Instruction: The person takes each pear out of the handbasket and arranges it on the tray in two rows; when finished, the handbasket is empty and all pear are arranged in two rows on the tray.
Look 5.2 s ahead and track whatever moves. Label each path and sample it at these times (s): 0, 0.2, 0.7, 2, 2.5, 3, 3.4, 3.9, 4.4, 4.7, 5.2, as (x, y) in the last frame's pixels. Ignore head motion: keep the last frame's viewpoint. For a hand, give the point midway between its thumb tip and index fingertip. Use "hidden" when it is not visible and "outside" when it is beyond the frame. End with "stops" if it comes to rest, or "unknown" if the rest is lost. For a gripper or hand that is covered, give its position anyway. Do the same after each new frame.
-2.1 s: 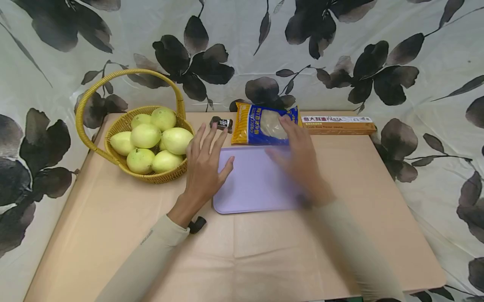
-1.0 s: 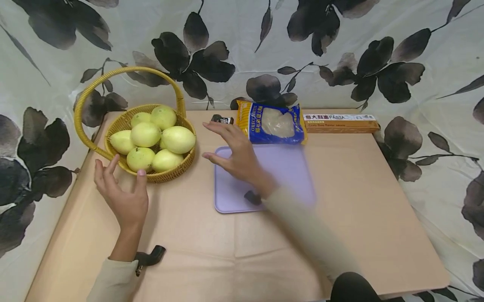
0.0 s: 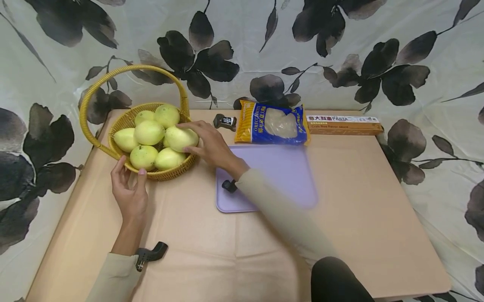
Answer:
pale green pear: (181, 138) (185, 134) (220, 140) (226, 149) stops
pale green pear: (169, 159) (169, 159) (169, 159) (169, 159) (167, 158) (166, 158) (165, 157) (162, 157) (179, 144) (214, 136) (257, 141)
right hand: (177, 137) (182, 133) (217, 140) (178, 147) (159, 156) (158, 159) (158, 157) (155, 156) (171, 141) (204, 133) (250, 138)

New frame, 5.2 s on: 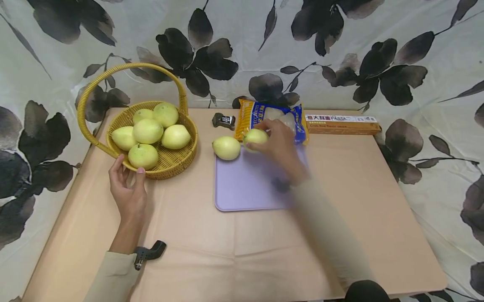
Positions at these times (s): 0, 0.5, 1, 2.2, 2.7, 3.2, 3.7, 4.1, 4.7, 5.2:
pale green pear: (256, 140) (254, 146) (254, 148) (251, 152) stops
pale green pear: (176, 137) (176, 137) (176, 137) (176, 137) (170, 138) (172, 145) (175, 141) (200, 136) (258, 136) (285, 145)
right hand: (249, 137) (250, 144) (252, 146) (178, 134) (165, 139) (167, 146) (169, 140) (193, 137) (252, 136) (281, 142)

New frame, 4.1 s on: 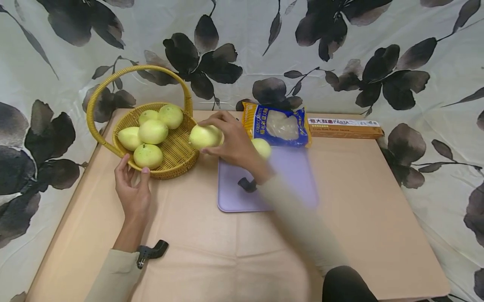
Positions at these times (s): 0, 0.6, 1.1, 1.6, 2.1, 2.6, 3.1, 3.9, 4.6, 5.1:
pale green pear: (206, 137) (261, 138) (288, 147) (287, 151) (286, 151) (287, 153) (279, 158) (279, 155) stops
right hand: (198, 138) (255, 137) (284, 144) (282, 148) (281, 150) (285, 150) (279, 155) (280, 153) (258, 141) (197, 134)

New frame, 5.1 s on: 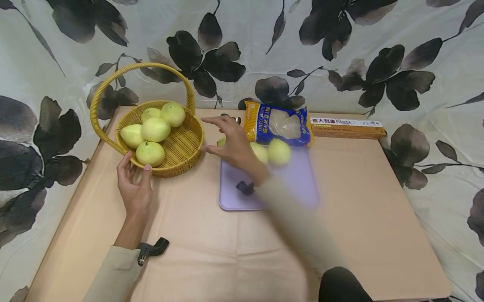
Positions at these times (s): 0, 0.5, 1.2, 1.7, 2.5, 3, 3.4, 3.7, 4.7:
pale green pear: (156, 129) (156, 129) (155, 129) (167, 128) (236, 127) (290, 133) (307, 146) (305, 151) (303, 154)
right hand: (199, 133) (158, 126) (148, 126) (163, 125) (236, 125) (293, 132) (310, 142) (308, 148) (308, 153)

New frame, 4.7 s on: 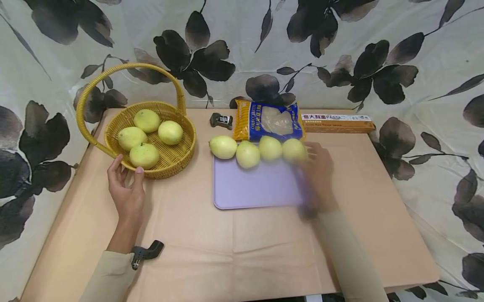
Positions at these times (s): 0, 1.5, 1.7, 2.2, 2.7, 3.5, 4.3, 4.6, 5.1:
pale green pear: (170, 133) (169, 132) (167, 132) (167, 137) (201, 142) (225, 175) stops
right hand: (300, 149) (161, 131) (159, 131) (160, 136) (198, 143) (222, 176) (225, 174) (227, 172) (180, 155)

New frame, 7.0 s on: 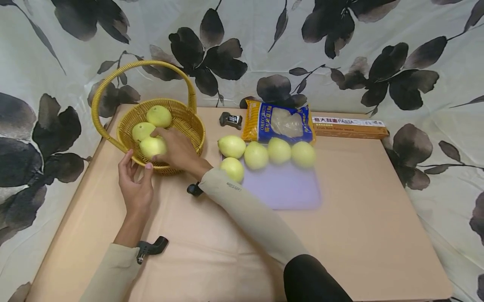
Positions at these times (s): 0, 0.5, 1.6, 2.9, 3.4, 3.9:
pale green pear: (154, 148) (185, 137) (258, 173) stops
right hand: (148, 147) (180, 136) (256, 170) (162, 135) (136, 131) (133, 132)

